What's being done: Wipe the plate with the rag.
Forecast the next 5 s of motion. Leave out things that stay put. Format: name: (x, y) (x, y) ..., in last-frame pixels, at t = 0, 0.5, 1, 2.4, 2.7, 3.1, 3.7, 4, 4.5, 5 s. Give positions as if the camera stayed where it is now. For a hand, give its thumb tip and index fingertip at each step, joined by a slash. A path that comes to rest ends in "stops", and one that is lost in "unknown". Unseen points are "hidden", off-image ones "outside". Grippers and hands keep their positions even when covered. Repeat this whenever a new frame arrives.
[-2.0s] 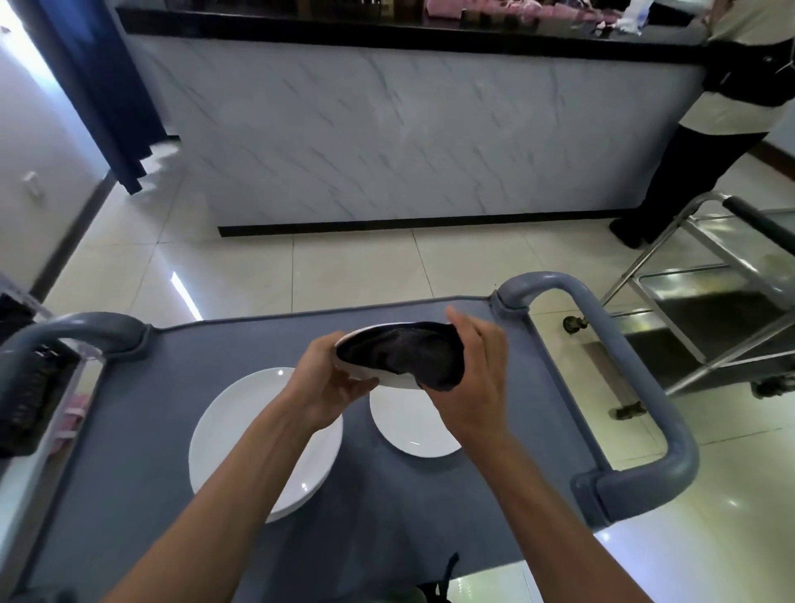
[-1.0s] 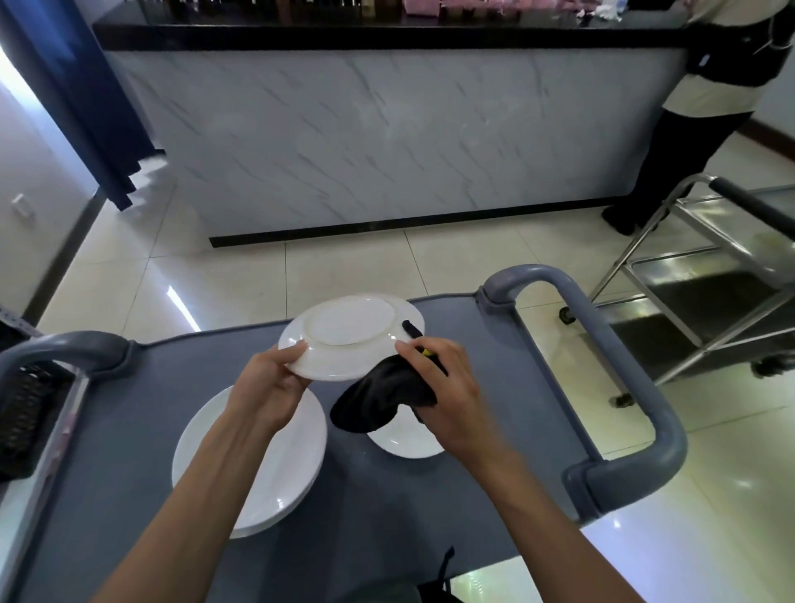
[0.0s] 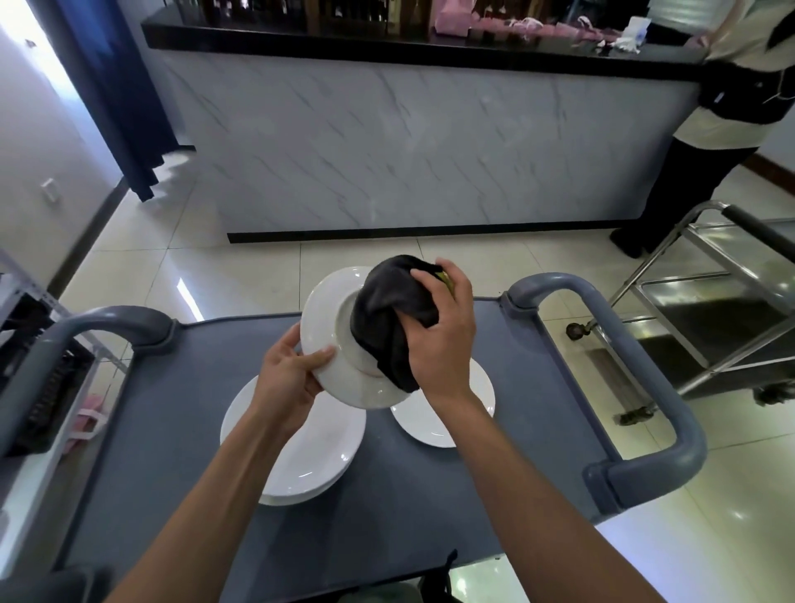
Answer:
dark grey rag: (395, 316) (376, 327) (390, 330) (436, 325) (442, 339) (496, 326) (449, 295) (452, 300) (483, 321) (446, 341)
white round plate: (366, 337) (361, 358) (375, 362) (412, 320) (420, 321) (431, 326) (464, 347) (460, 352) (432, 317) (413, 310)
left hand: (335, 351)/(330, 316) (329, 363)/(332, 335) (346, 366)/(350, 334) (380, 329)/(377, 308) (388, 331)/(386, 312) (397, 334)/(393, 313) (441, 341)/(436, 316) (439, 348)/(428, 322) (403, 325)/(396, 301) (389, 324)/(378, 305)
right hand: (403, 304)/(412, 275) (366, 344)/(390, 289) (384, 333)/(384, 299) (427, 338)/(437, 301) (442, 359)/(440, 329) (498, 326)/(506, 297) (454, 308)/(446, 279) (458, 307)/(450, 279) (484, 321)/(484, 292) (448, 360)/(444, 330)

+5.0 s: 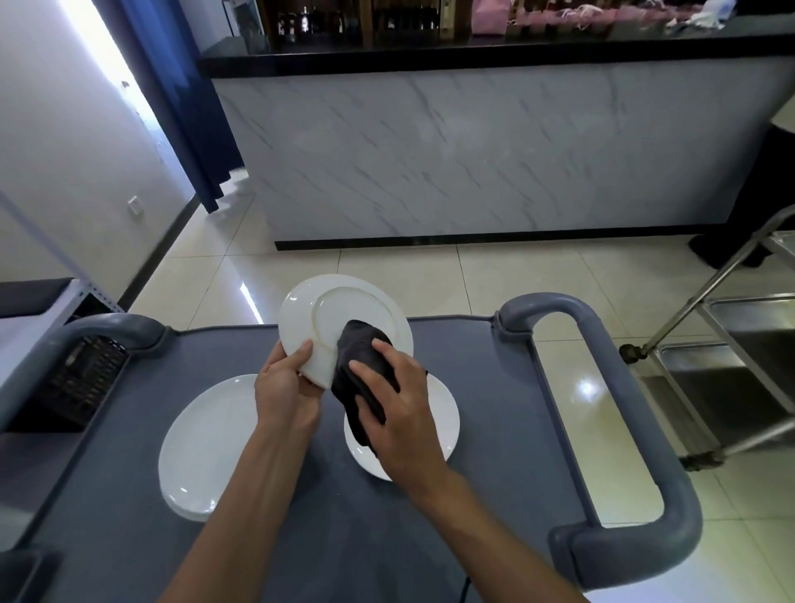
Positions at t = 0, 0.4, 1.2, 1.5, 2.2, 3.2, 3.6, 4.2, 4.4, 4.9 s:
dark grey rag: (363, 370) (404, 374) (449, 416) (463, 452) (475, 480) (464, 487) (470, 495) (461, 478) (438, 464) (326, 438)
white round plate: (345, 333) (341, 344) (378, 359) (386, 389) (397, 418) (398, 427) (397, 422) stops
left hand: (311, 347)/(309, 326) (297, 354)/(296, 333) (344, 373)/(357, 355) (358, 413)/(389, 403) (376, 476)/(405, 463) (390, 496)/(413, 484) (396, 493)/(410, 471) (398, 476)/(391, 480) (377, 480)/(378, 465) (237, 461)/(239, 448)
right hand: (366, 391)/(358, 358) (403, 386)/(410, 347) (452, 424)/(465, 381) (467, 461)/(486, 416) (482, 493)/(492, 441) (475, 501)/(471, 456) (480, 510)/(475, 464) (471, 492)/(463, 449) (449, 478)/(441, 435) (335, 448)/(326, 405)

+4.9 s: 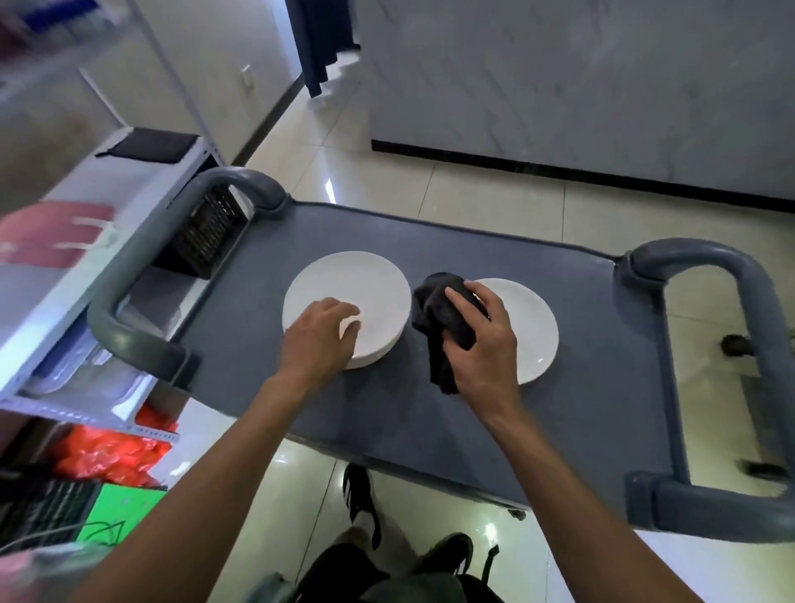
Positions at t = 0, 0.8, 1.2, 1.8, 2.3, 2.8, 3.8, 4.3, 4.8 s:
dark grey rag: (443, 322) (331, 278) (334, 292) (334, 290) (329, 282) (352, 246) (387, 274) (450, 257) (424, 206)
white round plate: (347, 305) (357, 311) (358, 308) (353, 307) (359, 301) (394, 280) (408, 241) (405, 252) (413, 267)
left hand: (353, 322)/(355, 312) (304, 299)/(293, 291) (302, 297)/(297, 288) (300, 292)/(310, 290) (301, 301)/(316, 289) (335, 281)/(347, 258) (355, 262)/(366, 240) (348, 270)/(359, 244) (353, 277)/(368, 252)
right hand: (450, 334)/(451, 292) (337, 283)/(337, 246) (323, 310)/(338, 269) (333, 305)/(344, 260) (331, 300)/(330, 259) (364, 258)/(354, 225) (399, 301)/(396, 258) (469, 272)/(466, 231) (444, 217)/(438, 174)

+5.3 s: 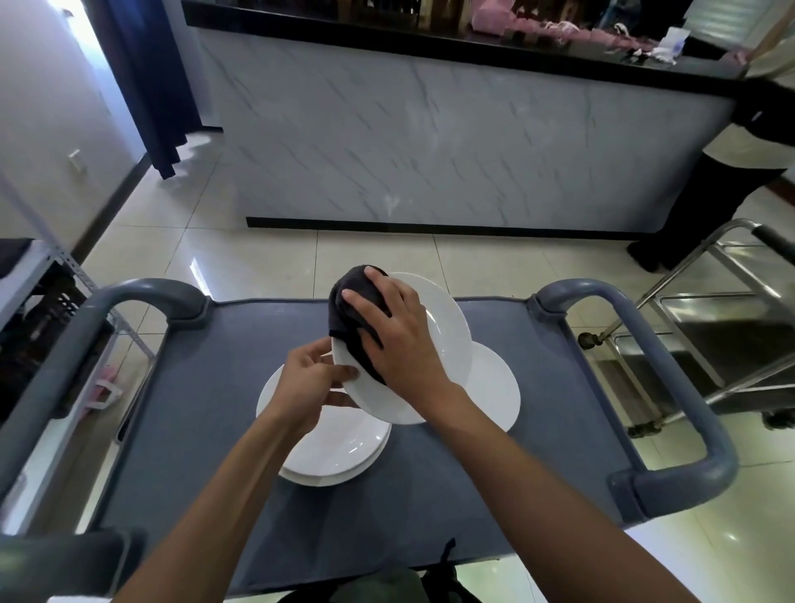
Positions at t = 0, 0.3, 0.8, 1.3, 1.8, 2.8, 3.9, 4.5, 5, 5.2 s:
dark grey rag: (359, 313) (391, 292) (402, 329) (368, 359) (425, 310) (354, 322) (450, 332) (492, 313) (521, 312) (534, 318)
white round plate: (401, 348) (396, 346) (362, 310) (353, 299) (364, 312) (382, 346) (414, 331) (451, 314) (484, 312) (480, 317)
left hand: (353, 374)/(364, 347) (349, 374)/(356, 343) (329, 356)/(328, 323) (319, 343)/(316, 313) (322, 353)/(327, 324) (334, 372)/(344, 343) (369, 358)/(381, 323) (377, 307)/(408, 320) (428, 317)/(437, 351) (425, 328)/(445, 344)
right hand: (367, 325)/(352, 293) (403, 298)/(388, 267) (416, 344)/(404, 309) (390, 377)/(370, 347) (444, 314)/(434, 284) (368, 338)/(353, 307) (451, 336)/(478, 279) (494, 328)/(531, 269) (518, 321)/(553, 275) (533, 314)/(560, 279)

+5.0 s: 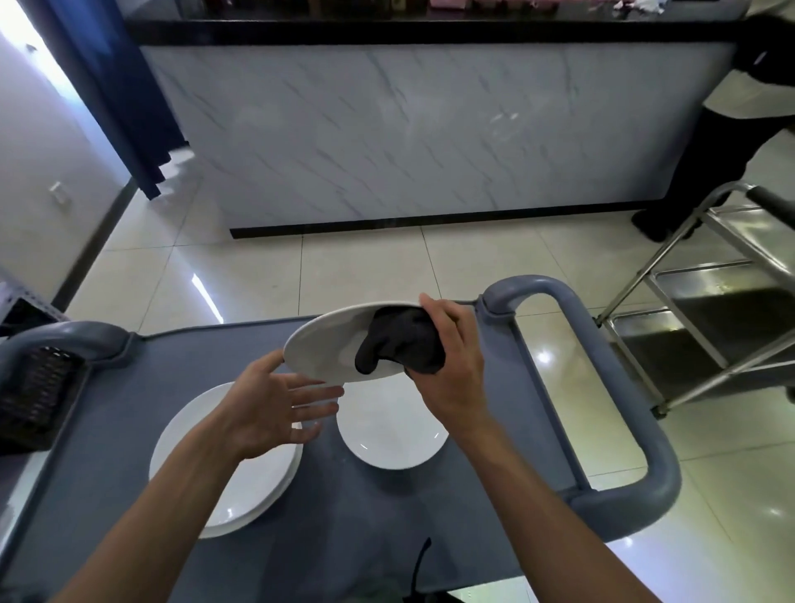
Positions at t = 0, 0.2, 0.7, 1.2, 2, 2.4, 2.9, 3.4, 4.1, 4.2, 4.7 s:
dark grey rag: (401, 339) (409, 347) (445, 366) (444, 351) (379, 355) (409, 363) (381, 344) (413, 352) (370, 384) (377, 386) (426, 346)
white round plate: (358, 343) (363, 346) (386, 343) (359, 345) (378, 391) (392, 396) (386, 394) (350, 369) (333, 355) (334, 356) (365, 363)
left hand: (304, 352)/(333, 382) (312, 360)/(343, 373) (327, 358)/(343, 350) (323, 354)/(316, 333) (350, 390)/(347, 365) (365, 398)/(359, 370) (357, 392)/(354, 361) (303, 384)/(305, 359) (295, 377)/(289, 356) (294, 379)/(286, 358) (317, 376)/(315, 353)
right hand: (405, 347)/(428, 296) (413, 341)/(433, 301) (441, 353)/(457, 318) (443, 361)/(471, 311) (396, 389)/(382, 342) (410, 374)/(411, 330) (387, 340)/(379, 314) (415, 342)/(423, 317) (372, 415)/(372, 365) (384, 412)/(380, 370) (431, 353)/(428, 316)

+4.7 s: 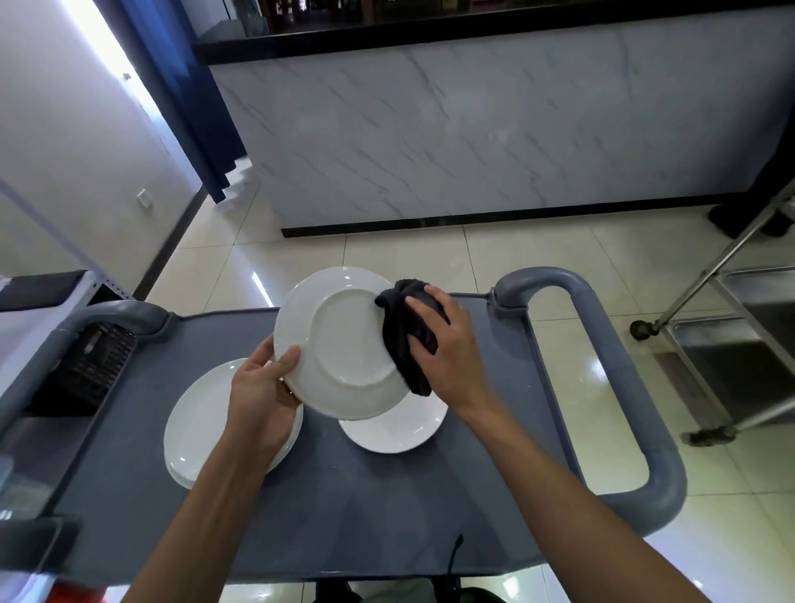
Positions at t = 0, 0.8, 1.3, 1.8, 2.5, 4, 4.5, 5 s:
dark grey rag: (409, 329) (342, 321) (372, 305) (405, 313) (348, 314) (337, 289) (393, 305) (420, 340)
white round plate: (345, 342) (351, 370) (356, 353) (342, 316) (330, 278) (360, 336) (341, 327) (327, 306)
left hand: (296, 350)/(299, 329) (324, 351)/(328, 325) (329, 342)/(329, 312) (299, 315)/(300, 288) (295, 291)/(290, 268) (319, 325)/(326, 301) (294, 325)/(296, 300) (283, 309)/(279, 287)
right hand: (414, 337)/(411, 299) (353, 334)/(334, 314) (381, 311)/(368, 285) (411, 308)/(410, 282) (351, 326)/(347, 288) (345, 294)/(334, 266) (401, 301)/(405, 265) (427, 342)/(428, 308)

